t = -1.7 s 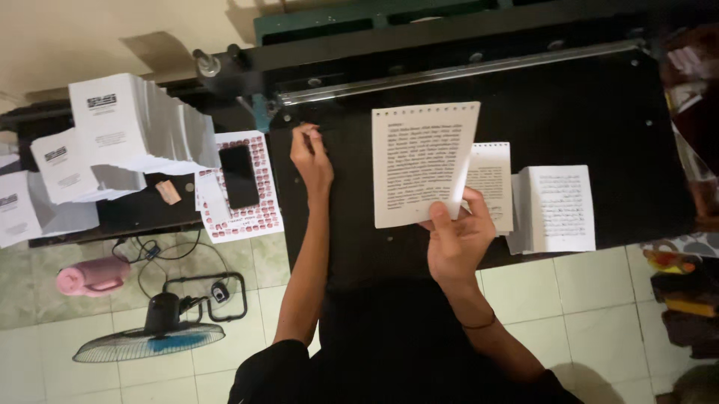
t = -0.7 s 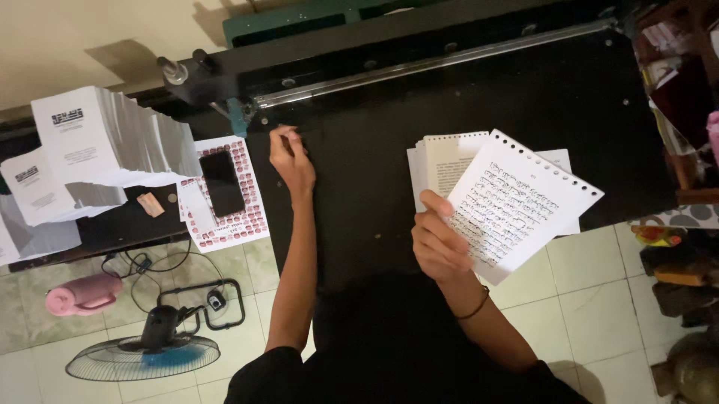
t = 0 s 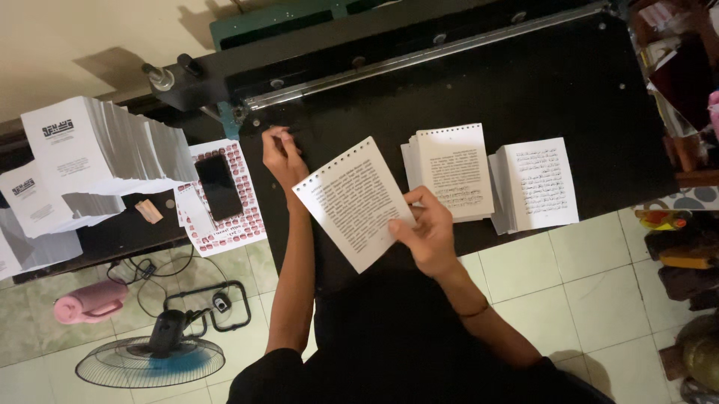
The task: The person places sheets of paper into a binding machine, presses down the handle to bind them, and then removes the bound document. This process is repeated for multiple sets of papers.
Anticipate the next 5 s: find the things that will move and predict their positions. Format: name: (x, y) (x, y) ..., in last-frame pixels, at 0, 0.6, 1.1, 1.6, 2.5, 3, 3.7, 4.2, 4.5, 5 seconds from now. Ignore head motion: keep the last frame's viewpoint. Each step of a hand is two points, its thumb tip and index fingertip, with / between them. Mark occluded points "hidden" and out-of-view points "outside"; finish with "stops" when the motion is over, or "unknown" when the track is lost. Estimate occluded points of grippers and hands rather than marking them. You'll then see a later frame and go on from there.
small bundle of printed pages: (355, 204) (347, 214) (376, 199) (393, 184) (623, 167) (523, 171) (455, 172) stops
small bundle of printed pages: (540, 183) (540, 183) (540, 183) (540, 183) (540, 183) (540, 183) (540, 183) (540, 183) (539, 170) (594, 168)
left hand: (281, 132)/(286, 131) (283, 131)/(288, 131) (282, 134)/(287, 134) (281, 134)/(288, 134) (284, 133)/(290, 132) (290, 128)/(297, 131) (448, 188)/(416, 152) (377, 172)/(362, 159) (372, 172)/(358, 160) (380, 190)/(378, 176)
right hand: (388, 217)/(396, 205) (378, 236)/(388, 223) (394, 227)/(410, 214) (419, 212)/(434, 204) (611, 199)/(618, 173) (495, 201)/(515, 181) (470, 180)/(486, 152) (510, 187)/(527, 176) (517, 186)/(529, 177) (595, 178)/(597, 172)

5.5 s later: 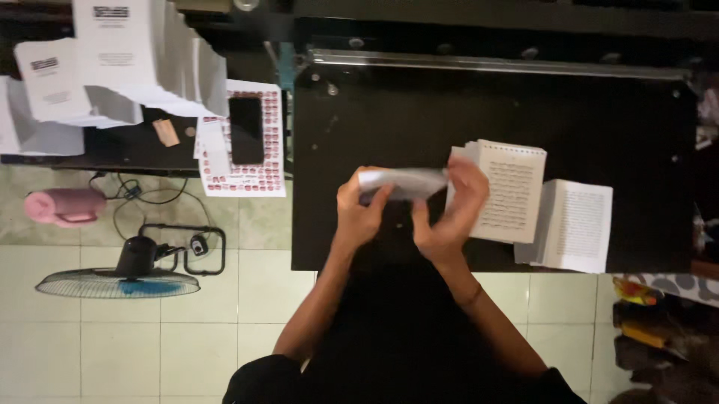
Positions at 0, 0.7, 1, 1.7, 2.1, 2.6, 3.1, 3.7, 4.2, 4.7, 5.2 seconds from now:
small bundle of printed pages: (402, 182) (401, 123) (399, 106) (402, 86) (402, 85) (402, 87) (402, 85) (402, 86) (402, 86) (403, 89) (412, 132)
left hand: (397, 184)/(388, 179) (392, 135)/(382, 128) (387, 140)/(378, 117) (387, 126)/(389, 120) (383, 122)/(383, 118) (384, 124)/(384, 120) (384, 124)/(385, 121) (384, 125)/(383, 122) (385, 125)/(384, 123) (386, 124)/(383, 121) (338, 97)/(349, 97)
right hand: (419, 196)/(450, 176) (411, 149)/(431, 130) (408, 130)/(426, 115) (408, 124)/(427, 96) (408, 125)/(430, 97) (408, 126)/(430, 98) (409, 125)/(431, 96) (406, 125)/(430, 94) (407, 124)/(429, 95) (409, 115)/(430, 101) (420, 171)/(429, 154)

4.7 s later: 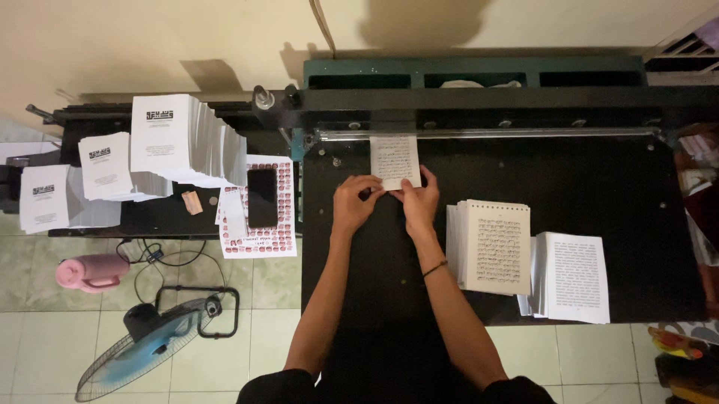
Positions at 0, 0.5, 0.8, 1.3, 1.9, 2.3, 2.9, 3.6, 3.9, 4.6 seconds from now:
small bundle of printed pages: (395, 162) (403, 200) (432, 202) (455, 201) (469, 202) (472, 202) (497, 196) (635, 232) (627, 233) (603, 231)
left hand: (384, 190)/(381, 188) (341, 171)/(350, 170) (347, 171)/(354, 169) (348, 172)/(357, 171) (350, 170)/(358, 171) (351, 171)/(360, 171) stops
right hand: (405, 180)/(423, 167) (416, 231)/(423, 215) (444, 243)/(453, 229) (464, 240)/(470, 226) (474, 244)/(481, 228) (476, 243)/(483, 228) (494, 241)/(507, 226) (607, 274)/(623, 261) (602, 274)/(622, 261) (591, 271)/(608, 259)

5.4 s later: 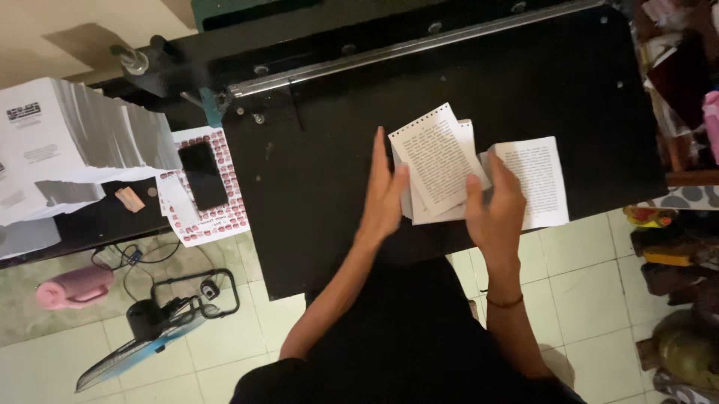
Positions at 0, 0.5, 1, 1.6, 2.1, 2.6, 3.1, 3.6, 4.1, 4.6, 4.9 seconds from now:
small bundle of printed pages: (437, 159) (442, 175) stops
small bundle of printed pages: (536, 182) (536, 182) (536, 182) (543, 173) (552, 170) (300, 243) (295, 238) (314, 229) (313, 207) (304, 136) (295, 114)
left hand: (402, 163)/(381, 130) (418, 166)/(390, 130) (362, 154)/(348, 142) (362, 153)/(349, 142) (363, 156)/(350, 147) (361, 211)/(354, 207) (340, 222)/(329, 218) (346, 219)/(339, 218) (335, 203)/(329, 201) (321, 147)/(303, 142) (317, 146)/(315, 140)
right hand: (467, 178)/(487, 157) (472, 204)/(498, 178) (502, 188)/(516, 182) (513, 183)/(518, 181) (546, 184)/(551, 168) (379, 242)/(392, 223) (347, 218)/(346, 215) (354, 213)/(355, 212) (350, 199)/(348, 195) (345, 145)/(357, 122) (342, 120)/(352, 101)

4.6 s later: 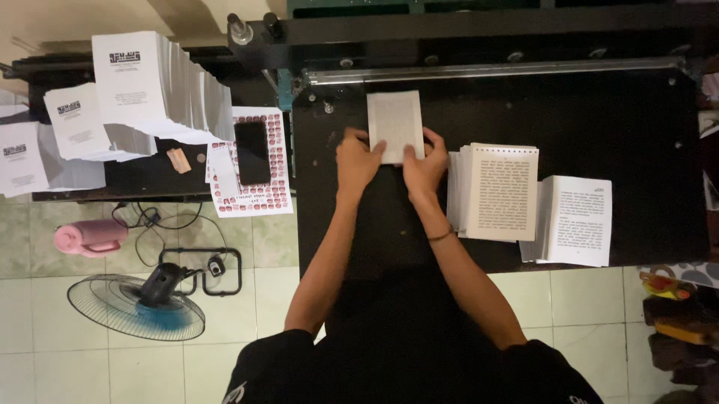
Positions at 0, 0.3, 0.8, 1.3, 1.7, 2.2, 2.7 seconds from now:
small bundle of printed pages: (395, 127) (392, 106) (391, 104) (391, 105) (392, 104) (392, 103) (394, 138)
left hand: (384, 145)/(367, 138) (383, 143)/(384, 137) (381, 137)/(383, 133) (381, 139)/(381, 133) (382, 138)/(382, 134) (382, 138)/(381, 132) (331, 118)/(334, 115)
right hand: (406, 148)/(423, 129) (405, 124)/(419, 109) (405, 132)/(421, 109) (403, 138)/(423, 110) (403, 137)/(422, 109) (402, 129)/(420, 113) (402, 170)/(418, 155)

